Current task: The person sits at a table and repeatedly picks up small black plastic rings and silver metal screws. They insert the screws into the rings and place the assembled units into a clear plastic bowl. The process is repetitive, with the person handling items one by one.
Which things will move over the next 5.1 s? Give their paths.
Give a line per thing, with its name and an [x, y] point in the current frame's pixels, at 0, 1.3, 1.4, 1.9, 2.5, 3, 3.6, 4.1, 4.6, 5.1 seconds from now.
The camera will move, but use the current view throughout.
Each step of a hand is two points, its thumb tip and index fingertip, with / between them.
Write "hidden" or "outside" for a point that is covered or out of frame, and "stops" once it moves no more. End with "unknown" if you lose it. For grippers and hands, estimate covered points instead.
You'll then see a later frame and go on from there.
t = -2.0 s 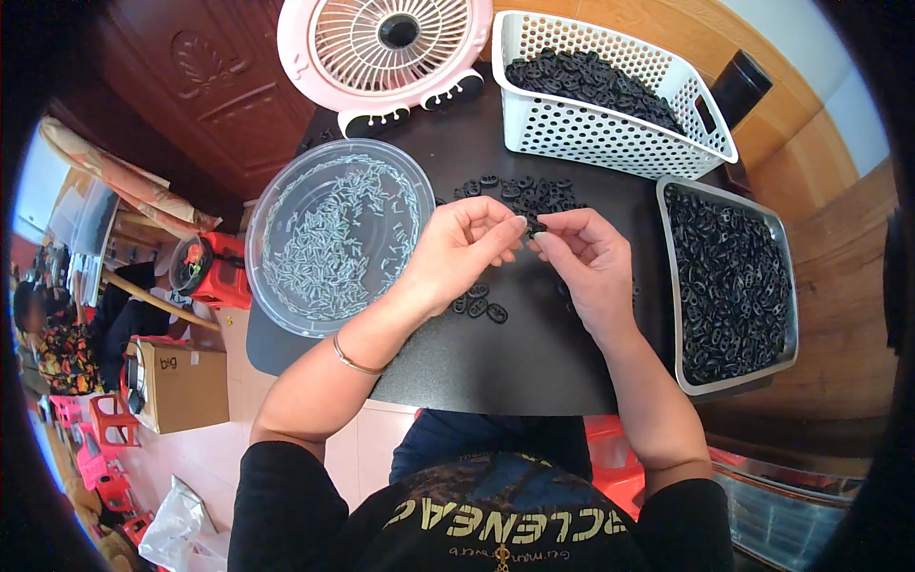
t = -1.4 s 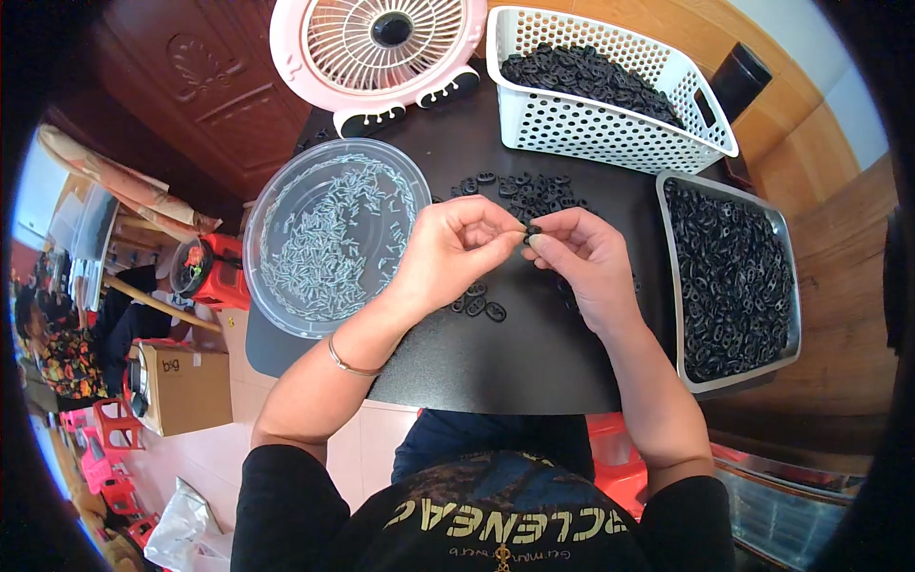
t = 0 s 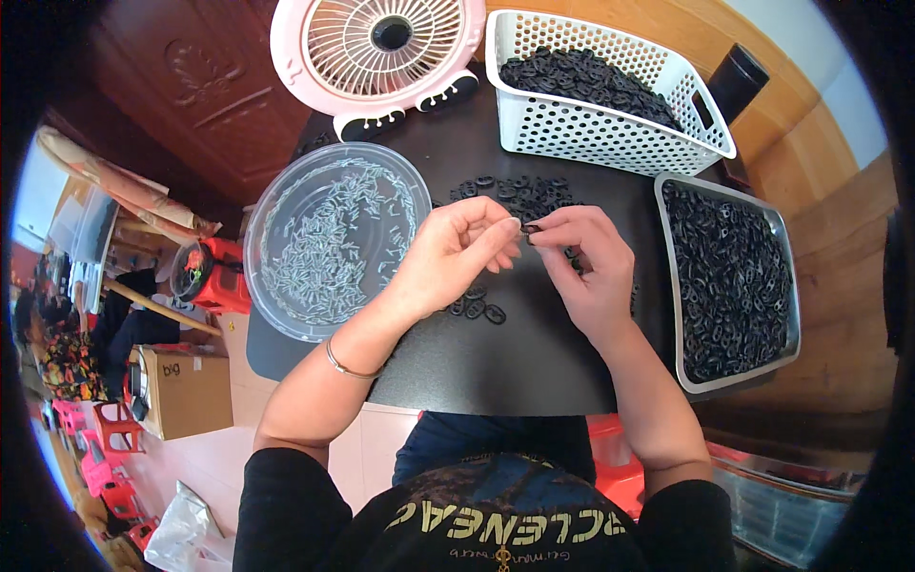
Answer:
small black plastic buckle insert: [530, 229] [589, 197] [589, 197] [585, 198] [580, 202] [570, 206] [551, 233] [542, 234] [523, 246] [548, 226]
black oval plastic ring: [495, 315] [495, 315] [495, 315] [495, 315] [495, 315] [501, 303] [512, 249] [524, 239] [517, 245] [520, 232]
left hand: [516, 225]/[516, 238] [527, 294]/[543, 273] [533, 292]/[550, 268] [521, 280]/[541, 258] [503, 286]/[512, 265] [495, 315]/[503, 296] [511, 241]/[526, 238] [513, 228]/[527, 223] [508, 221]/[522, 227] [507, 225]/[522, 219]
right hand: [544, 246]/[544, 238] [587, 210]/[591, 187] [587, 210]/[591, 187] [582, 209]/[586, 189] [578, 212]/[579, 194] [570, 217]/[570, 198] [549, 244]/[546, 222] [544, 246]/[542, 224] [536, 253]/[534, 234] [548, 238]/[547, 222]

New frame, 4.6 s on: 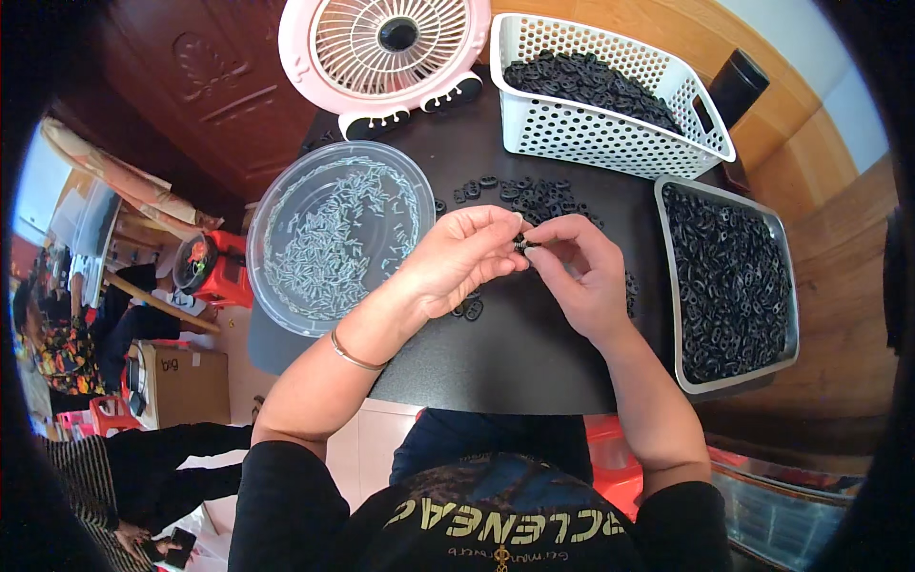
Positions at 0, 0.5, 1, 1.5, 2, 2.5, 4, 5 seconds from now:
small black plastic buckle insert: [525, 245] [549, 225] [545, 227] [537, 227] [539, 228] [538, 230] [537, 244] [532, 246]
black oval plastic ring: [519, 243] [522, 230] [525, 223] [530, 227] [532, 228] [532, 230] [533, 244] [529, 246]
left hand: [510, 220]/[524, 226] [509, 224]/[524, 218] [512, 226]/[522, 205] [519, 232]/[524, 212] [521, 237]/[526, 216] [522, 244]/[529, 221] [525, 239]/[525, 231] [520, 241]/[515, 212]
right hand: [537, 251]/[536, 233] [549, 237]/[549, 221] [546, 237]/[548, 221] [545, 239]/[546, 226] [545, 241]/[548, 227] [545, 240]/[550, 231] [527, 262]/[533, 222] [524, 267]/[527, 226]

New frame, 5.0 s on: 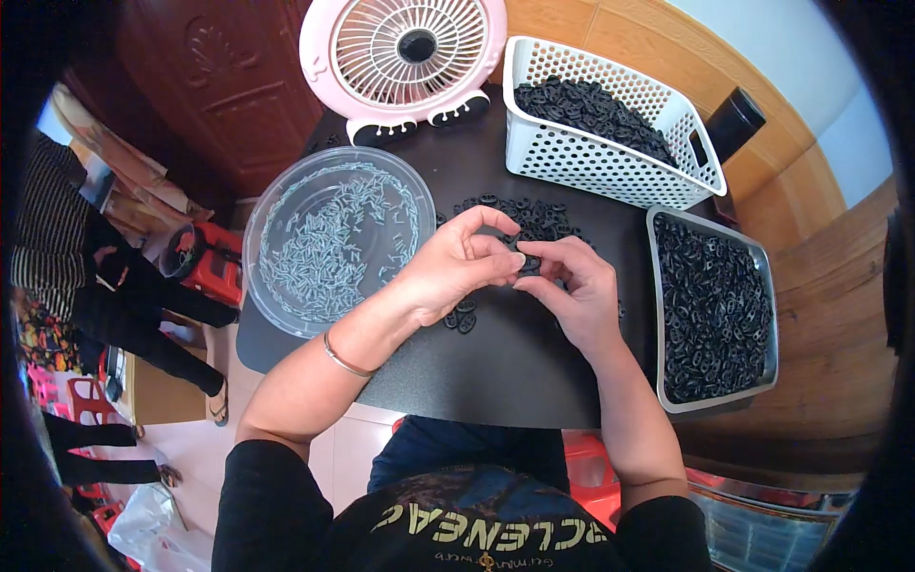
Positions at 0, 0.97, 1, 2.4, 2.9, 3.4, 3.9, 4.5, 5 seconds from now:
small black plastic buckle insert: [527, 291] [527, 291] [527, 291] [527, 291] [527, 291] [521, 292] [534, 269] [554, 237] [546, 236]
small silver metal pin: hidden hidden hidden hidden hidden [410, 193] [442, 179] hidden hidden
left hand: [519, 259]/[515, 231] [516, 260]/[516, 231] [517, 260]/[516, 230] [368, 224]/[373, 219] [366, 227]/[370, 220] [404, 197]/[403, 188] [435, 181]/[439, 170] [457, 172]/[458, 164] [494, 201]/[496, 198]
right hand: [519, 284]/[526, 245] [518, 280]/[525, 251] [518, 279]/[525, 251] [581, 242]/[585, 216] [561, 256]/[562, 239] [534, 300]/[530, 283] [540, 272]/[538, 264] [563, 244]/[558, 229] [552, 246]/[549, 228]

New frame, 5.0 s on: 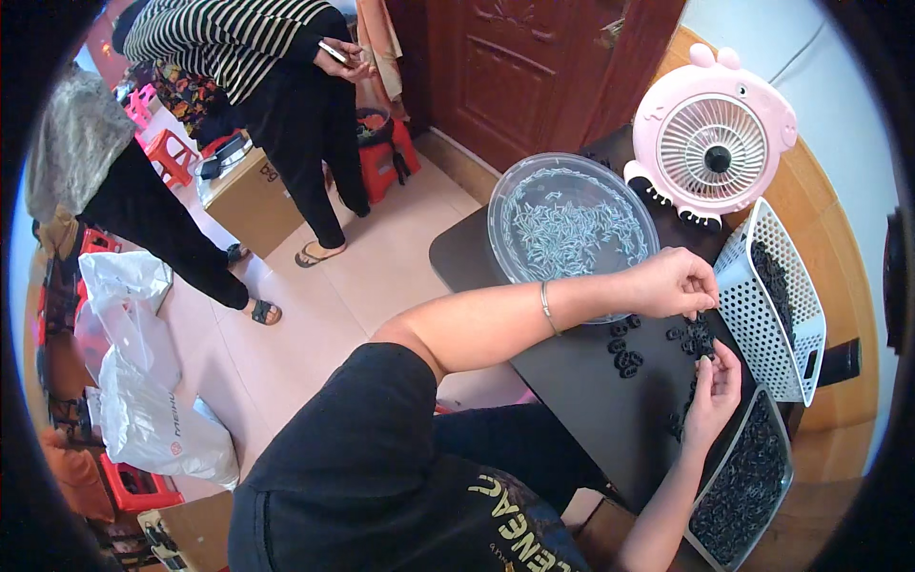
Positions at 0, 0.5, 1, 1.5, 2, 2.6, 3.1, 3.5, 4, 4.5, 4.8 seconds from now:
left hand: [710, 304]/[708, 302] [702, 329]/[700, 329] [697, 336]/[689, 342] [700, 339]/[693, 345] [699, 341]/[693, 347] [704, 340]/[701, 344] [698, 342]/[691, 346] [691, 348]/[690, 344] [698, 340]/[689, 346] stops

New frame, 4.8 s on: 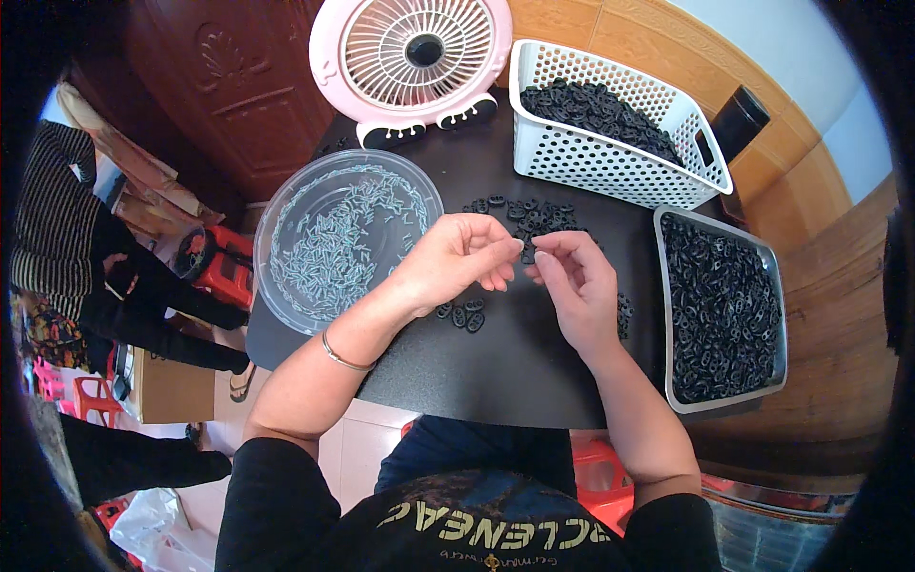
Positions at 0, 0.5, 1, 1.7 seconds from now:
small black plastic buckle insert: [528, 253] [531, 250] [568, 227] [551, 256]
small silver metal pin: [525, 249] [527, 249] [564, 225] [543, 258]
left hand: [517, 245]/[515, 258] [522, 252]/[521, 256] [498, 265]/[513, 247] [513, 262]/[513, 249]
right hand: [542, 259]/[539, 244] [540, 259]/[532, 244] [576, 232]/[571, 218] [553, 265]/[550, 249]

